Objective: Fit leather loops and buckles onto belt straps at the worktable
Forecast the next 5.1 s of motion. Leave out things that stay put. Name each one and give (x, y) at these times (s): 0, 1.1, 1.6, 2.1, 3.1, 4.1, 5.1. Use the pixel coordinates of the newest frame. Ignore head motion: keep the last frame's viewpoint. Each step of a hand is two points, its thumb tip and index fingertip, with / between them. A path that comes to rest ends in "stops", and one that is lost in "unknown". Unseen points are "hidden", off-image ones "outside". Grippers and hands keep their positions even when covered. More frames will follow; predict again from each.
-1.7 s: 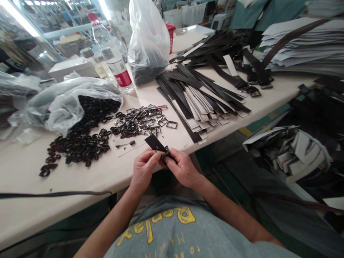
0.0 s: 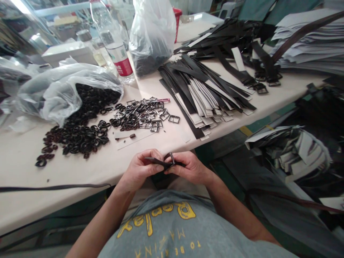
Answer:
dark leather belt strap: (164, 164) (160, 169) (187, 157) (222, 140) (153, 124) (148, 122) (147, 120)
metal belt buckle: (169, 160) (164, 155) (159, 173) (155, 191) (157, 148) (156, 142) (154, 143)
left hand: (164, 167)/(159, 166) (158, 167)/(157, 146) unknown
right hand: (167, 170)/(164, 170) (163, 163)/(163, 169) unknown

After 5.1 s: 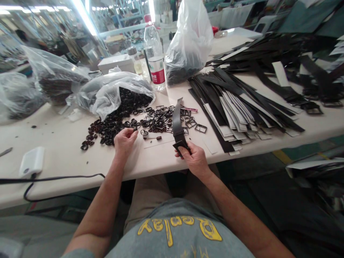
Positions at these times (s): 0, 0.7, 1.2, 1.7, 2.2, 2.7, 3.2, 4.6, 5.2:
dark leather belt strap: (177, 125) (171, 130) (169, 131) (173, 132) (175, 130) (162, 133) (161, 135) (206, 103) (287, 93)
metal belt buckle: (181, 148) (172, 150) (174, 152) (177, 157) (177, 153) (178, 157) (178, 158) (223, 130) (271, 120)
small dark leather loop: (134, 131) (164, 149) (172, 152) (177, 155) (177, 150) (172, 149) (177, 154) (225, 122) hidden
left hand: (137, 132)/(135, 133) (164, 149)/(161, 149) (173, 155)/(171, 148) (173, 162)/(178, 152) (178, 155)/(172, 159) (166, 137)/(170, 139) (177, 150)/(179, 147) unknown
right hand: (178, 146)/(177, 149) (170, 152)/(172, 157) (171, 156)/(172, 160) (172, 160)/(172, 158) (176, 153)/(175, 156) (174, 156)/(175, 160) (174, 155)/(173, 157) (224, 127)/(219, 123) (278, 99)/(277, 95)

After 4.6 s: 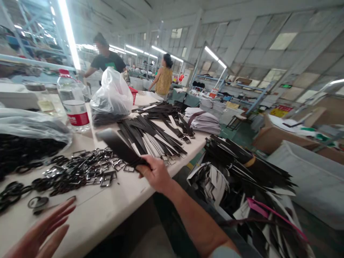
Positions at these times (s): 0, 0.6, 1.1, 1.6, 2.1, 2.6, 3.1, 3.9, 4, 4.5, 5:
dark leather belt strap: (121, 148) (175, 134) stops
metal belt buckle: (144, 166) (171, 150) (185, 142) stops
dark leather belt strap: hidden hidden (150, 128) (140, 132) (72, 237) (83, 245) (86, 249) (118, 207) (121, 203) (119, 204) (105, 202)
small dark leather loop: (38, 204) (38, 204) (38, 204) (38, 204) (38, 204) (38, 204) (38, 204) (38, 204) (38, 204) (35, 200) (57, 210)
right hand: (136, 167)/(135, 163) (171, 137)/(170, 135) (156, 138)/(158, 137) (148, 142)/(147, 142) (128, 226)/(130, 239) (88, 256)/(92, 228) outside/(86, 250) (116, 211)/(117, 213) (120, 205)/(122, 206) (120, 206)/(122, 206) (106, 205)/(108, 206)

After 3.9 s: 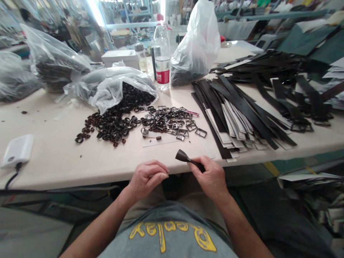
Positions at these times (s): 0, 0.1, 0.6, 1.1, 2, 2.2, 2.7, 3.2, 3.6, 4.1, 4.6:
dark leather belt strap: (191, 161) (193, 159) (191, 159) (184, 152) (182, 171) (183, 169) (184, 171) (196, 157) (198, 157) (200, 155) (189, 163)
small dark leather loop: (145, 132) (145, 132) (143, 130) (156, 141) (168, 168) (173, 164) (183, 171) hidden hidden hidden hidden
metal belt buckle: hidden hidden hidden hidden hidden hidden hidden hidden (184, 131) (183, 135) (169, 156)
left hand: (167, 175)/(169, 181) (161, 162)/(163, 167) (140, 133)/(144, 131) (154, 142)/(153, 145) (171, 161)/(171, 162) (175, 162)/(176, 159) (185, 173)/(196, 167) (186, 136)/(189, 138) (184, 131)/(186, 133) (184, 135)/(182, 133) (170, 149)/(172, 145)
right hand: (188, 163)/(189, 164) (193, 160)/(193, 162) (192, 160)/(193, 161) (185, 155)/(185, 156) (182, 173)/(183, 175) (183, 170)/(182, 172) (183, 177)/(176, 169) (198, 163)/(197, 171) (200, 163)/(198, 169) (201, 158)/(196, 160) (190, 165)/(188, 170)

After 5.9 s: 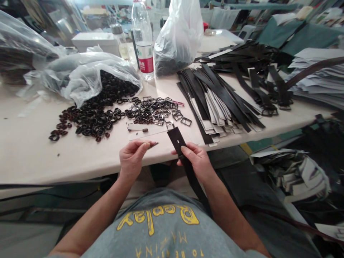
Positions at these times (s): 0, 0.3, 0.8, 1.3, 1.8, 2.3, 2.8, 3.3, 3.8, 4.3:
dark leather belt strap: (184, 158) (165, 157) (163, 149) (162, 148) (161, 151) (161, 156) (159, 154) (164, 169) (162, 172) (178, 179)
metal belt buckle: (153, 144) (153, 144) (166, 153) (166, 154) (165, 155) (167, 161) (165, 153) (170, 154) (163, 163) (162, 184)
left hand: (149, 143)/(149, 146) (147, 139)/(146, 142) (161, 151)/(160, 153) (163, 151)/(159, 144) (165, 153)/(161, 150) (162, 158)/(159, 157) (158, 153)/(158, 154) (167, 163)/(166, 146) (158, 163)/(155, 162) (161, 186)/(163, 190)
right hand: (178, 148)/(173, 153) (168, 161)/(166, 166) (167, 156)/(165, 162) (165, 157)/(164, 163) (164, 158)/(163, 163) (165, 164)/(164, 169) (164, 157)/(165, 166) (169, 158)/(169, 166) (171, 173)/(169, 172) (184, 170)/(195, 174)

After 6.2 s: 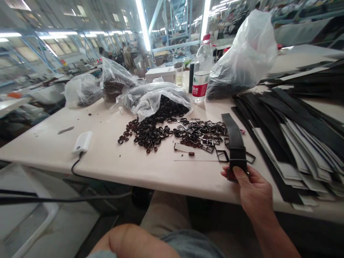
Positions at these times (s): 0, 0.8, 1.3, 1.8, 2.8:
dark leather belt strap: (235, 141) (234, 139) (235, 141) (234, 142) (223, 147)
small dark leather loop: (238, 153) (238, 153) (237, 154) (236, 155) (222, 157)
metal belt buckle: (238, 168) (239, 169) (238, 169) (237, 170) (225, 172)
small dark leather loop: hidden hidden hidden (159, 131) (196, 156)
right hand: (231, 164)/(230, 166) (231, 164)/(231, 166) (231, 165)/(231, 167) (231, 166)/(231, 169) (218, 175)/(219, 178)

